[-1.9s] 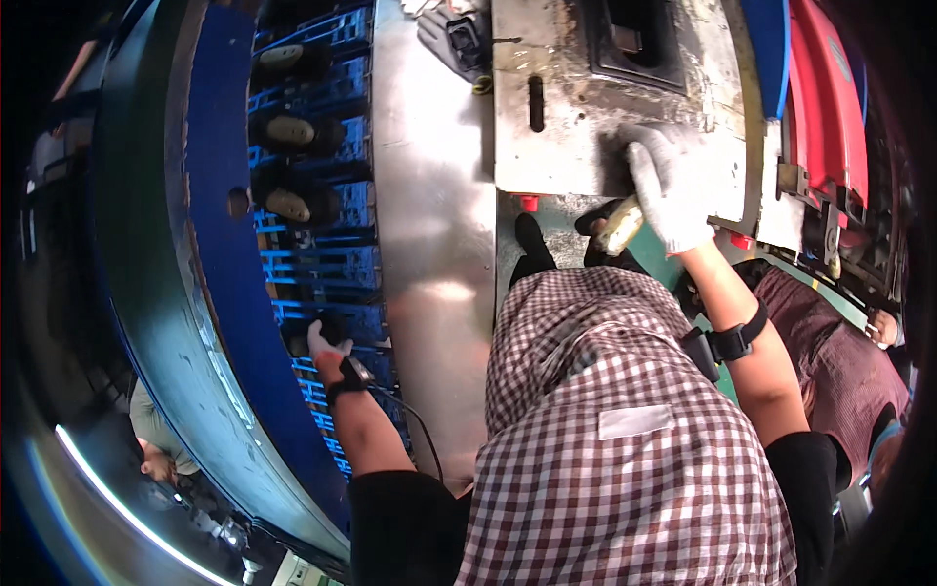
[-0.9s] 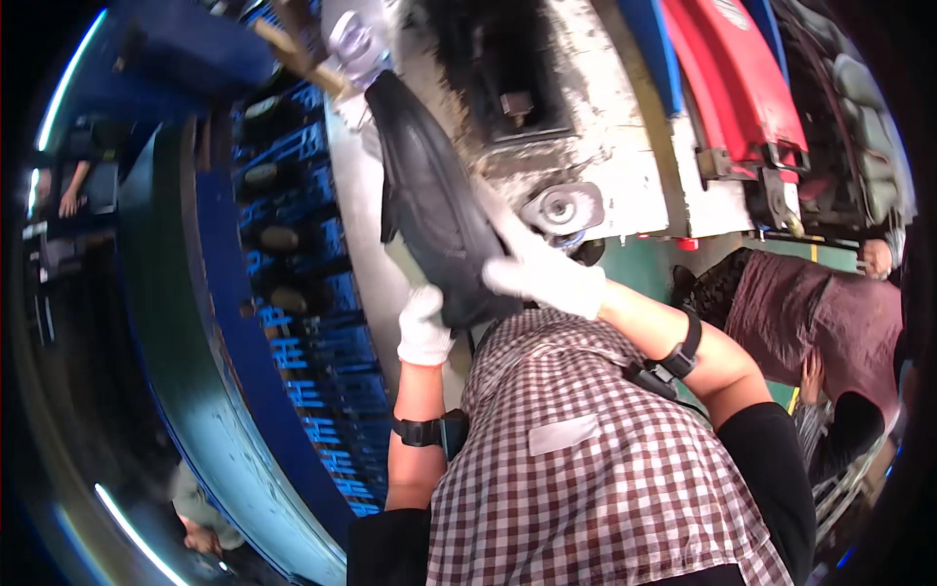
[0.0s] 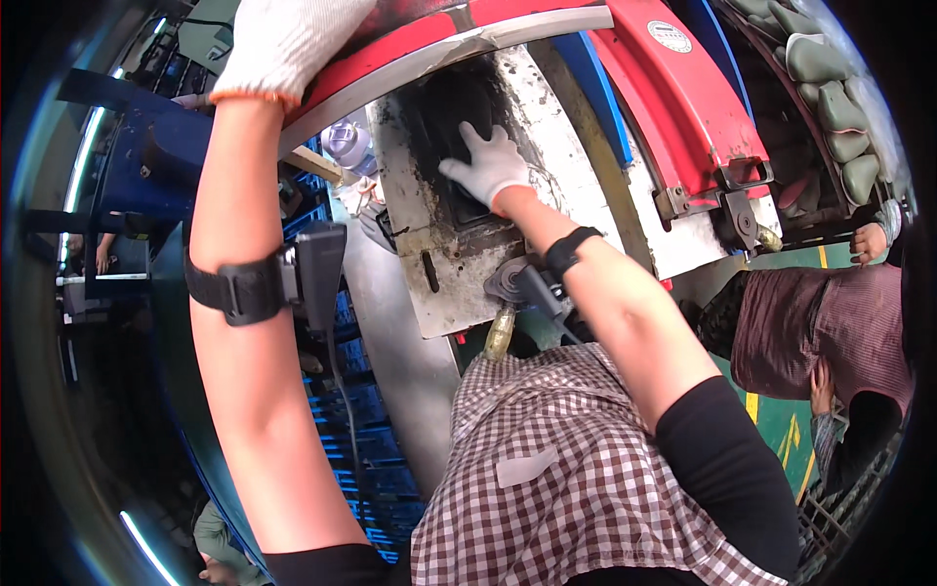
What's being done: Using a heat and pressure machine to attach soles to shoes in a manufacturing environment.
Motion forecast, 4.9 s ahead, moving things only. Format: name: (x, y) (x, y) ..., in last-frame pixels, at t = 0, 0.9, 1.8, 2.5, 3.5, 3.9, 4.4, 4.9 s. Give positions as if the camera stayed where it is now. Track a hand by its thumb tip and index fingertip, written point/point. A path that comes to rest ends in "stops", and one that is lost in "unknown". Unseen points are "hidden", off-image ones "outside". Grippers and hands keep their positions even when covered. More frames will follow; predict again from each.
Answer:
black shoe on a last: hidden hidden hidden hidden hidden hidden (682, 96) (693, 220)
red press lid: (432, 37) (496, 134) (511, 106) stops
red press lid: (685, 95) (685, 95) (685, 95) (685, 95) (706, 106) (773, 73) hidden outside
metal latch lever with brass-colored handle: (504, 315) (529, 310) (589, 293) stops
metal latch lever with brass-colored handle: (757, 231) (757, 231) (743, 236) (734, 235) (745, 253) (759, 253) stops
left hand: outside (546, 224)/(527, 217) (609, 218)/(613, 195) (715, 224)/(736, 197) (730, 216)/(747, 194) (753, 141)/(780, 104) unknown
right hand: (446, 162)/(468, 121) (506, 308)/(480, 316) (753, 221)/(750, 224) (743, 219)/(737, 225) (722, 277)/(734, 262) (716, 182)/(729, 156) (701, 110)/(702, 101) (738, 266)/(693, 253)

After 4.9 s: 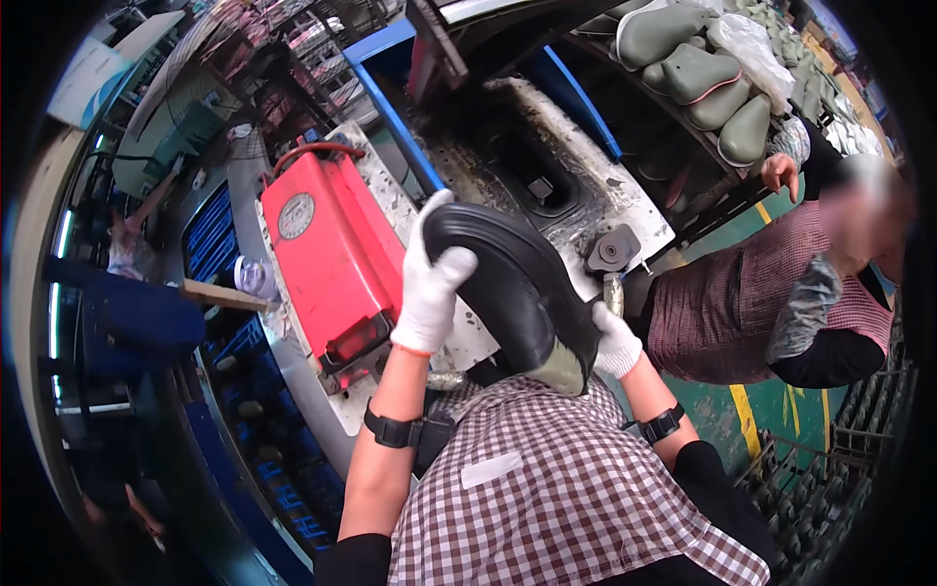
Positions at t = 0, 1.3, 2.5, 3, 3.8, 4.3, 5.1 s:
black shoe on a last: (515, 293) (501, 303) (525, 331) (521, 329) (531, 337) (529, 336) (543, 332)
left hand: (471, 253)/(445, 197) (394, 250)/(407, 240) (505, 314)/(472, 251) (493, 308)/(459, 247) (463, 291)/(488, 246) (471, 277)/(496, 237) (531, 301)/(509, 255)
right hand: (597, 302)/(551, 301) (550, 315)/(502, 321) (577, 351)/(536, 342) stops

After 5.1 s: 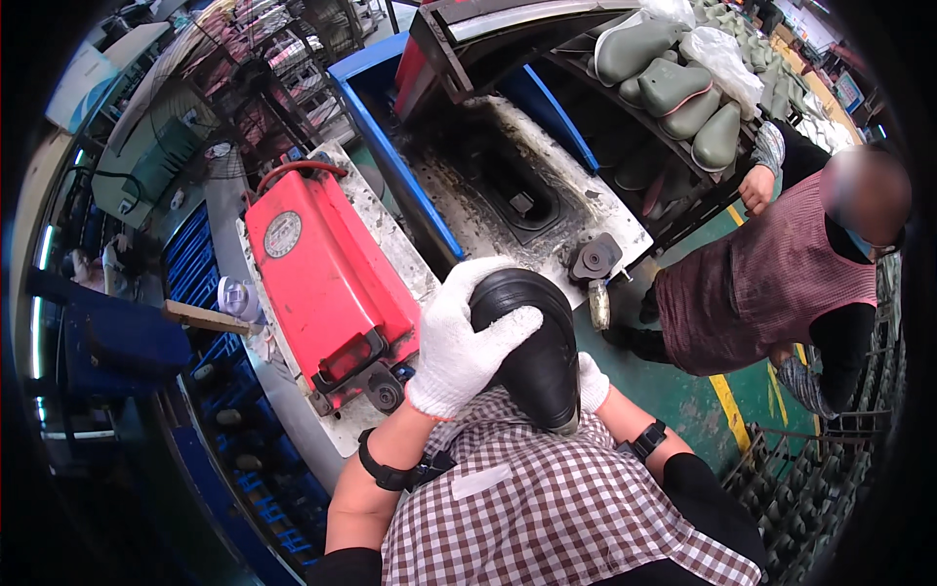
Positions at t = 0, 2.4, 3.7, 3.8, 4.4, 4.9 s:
black shoe on a last: (533, 346) (346, 489) (265, 424) (265, 424) (265, 424) (260, 455)
black shoe on a last: hidden hidden (350, 570) (350, 570) (308, 550) (308, 550)
metal latch lever with brass-colored handle: (385, 390) (412, 376) (447, 350) (444, 353) (440, 357) (448, 361)
left hand: (532, 310)/(507, 267) (315, 490)/(320, 488) (354, 564)/(361, 558) (356, 567)/(362, 562) (280, 432)/(247, 438) (264, 449)/(255, 454)
right hand: (568, 358)/(527, 356) (450, 366)/(449, 344) (489, 333)/(488, 321) (486, 335)/(486, 324) (487, 341)/(484, 329) (498, 350)/(493, 335)

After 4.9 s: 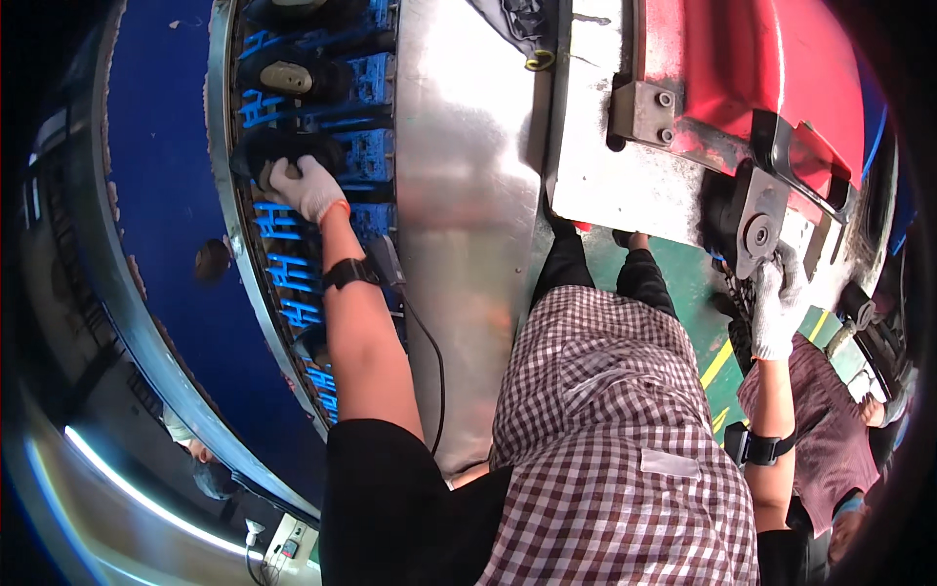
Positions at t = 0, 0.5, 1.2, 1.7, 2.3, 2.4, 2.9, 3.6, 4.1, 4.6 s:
black shoe on a last: (288, 158) (310, 151) (309, 201) (309, 201) (309, 201) (309, 201) (309, 201) hidden hidden hidden
black shoe on a last: (312, 349) (312, 349) (341, 332) (382, 320) (814, 291) (792, 309) (809, 441) (842, 442) (843, 448) (832, 407)
metal latch lever with brass-colored handle: (763, 252) (777, 239) (797, 231) (756, 226) (724, 235) (717, 237) (668, 249) stops
left hand: (303, 152)/(283, 156) (319, 128)/(270, 133) (323, 320)/(335, 315) (378, 340)/(374, 307) (808, 374)/(768, 128) (868, 348)/(832, 125) (821, 449)/(872, 366) (861, 442)/(900, 352) (875, 387)/(888, 304) (871, 310)/(877, 245)
right hand: (763, 264)/(766, 242) (778, 247)/(778, 231) (800, 240)/(802, 224) (756, 232)/(759, 214) (786, 311)/(770, 233) (766, 318)/(739, 257) (752, 339)/(747, 303) (764, 318)/(754, 303) (786, 336)/(763, 334) (779, 324)/(741, 322)

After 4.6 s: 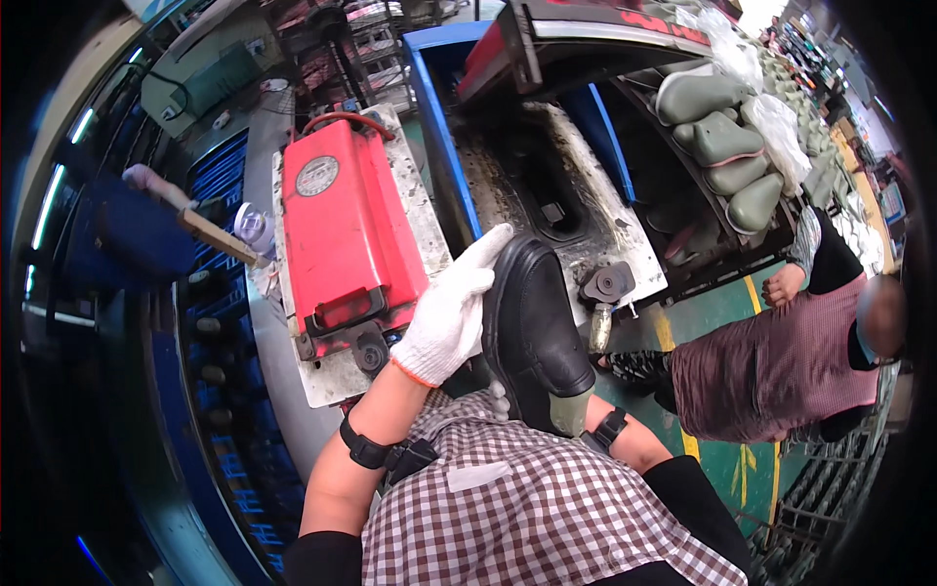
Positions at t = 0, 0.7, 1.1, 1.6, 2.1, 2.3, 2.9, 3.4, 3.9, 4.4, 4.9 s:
black shoe on a last: (537, 334) (368, 419) (365, 479) (381, 486) (397, 495) (400, 493) (422, 546) (432, 569) (427, 564) stops
left hand: (488, 268)/(505, 231) (271, 465)/(259, 431) (302, 537)/(285, 507) (341, 546)/(324, 526) (374, 552)/(359, 541) (382, 553)/(366, 543) outside/(401, 572) outside outside outside outside/(415, 585)
right hand: (522, 342)/(489, 364) (396, 346)/(396, 384) (404, 434)/(374, 443) (402, 456)/(379, 465) (400, 467)/(394, 476) (400, 471)/(398, 474) (427, 542)/(403, 540) (437, 560)/(409, 561) (426, 549)/(410, 548) (427, 551)/(412, 550) (429, 558)/(403, 558)

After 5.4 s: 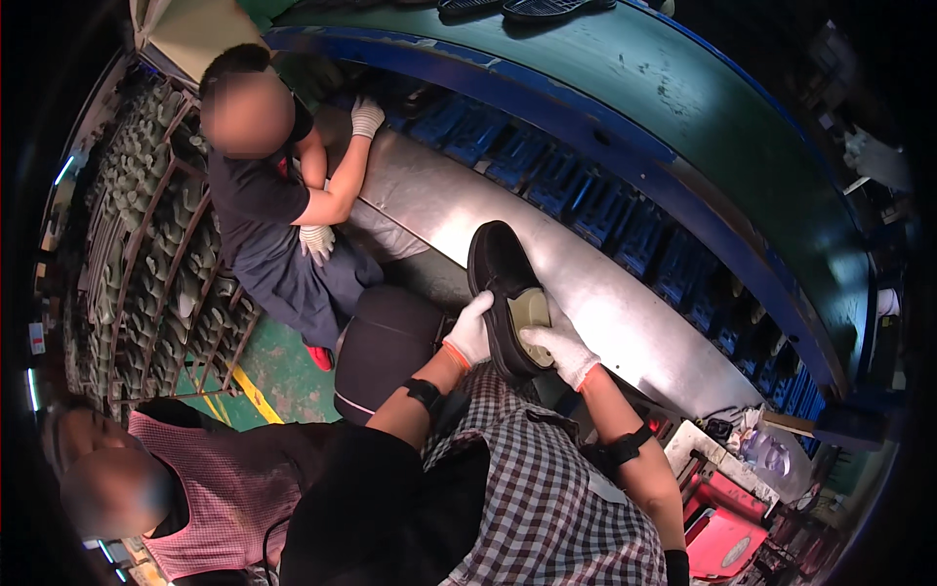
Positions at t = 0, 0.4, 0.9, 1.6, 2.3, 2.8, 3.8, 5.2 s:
black shoe on a last: (509, 300) (432, 226) (403, 217) (406, 217) (460, 260) (490, 297) (401, 333) (424, 280)
left hand: (488, 289)/(519, 287) (395, 211)/(429, 210) (371, 204)/(400, 201) (372, 203)/(405, 198) (419, 261)/(427, 253) (469, 310)/(478, 279) (385, 334)/(424, 303) (417, 283)/(430, 276)
right hand: (522, 331)/(527, 291) (599, 334)/(592, 311) (667, 394)/(658, 376) (655, 401)/(645, 386) (644, 361)/(645, 341) (556, 329)/(567, 261) (378, 299)/(366, 261) (401, 228)/(387, 216)

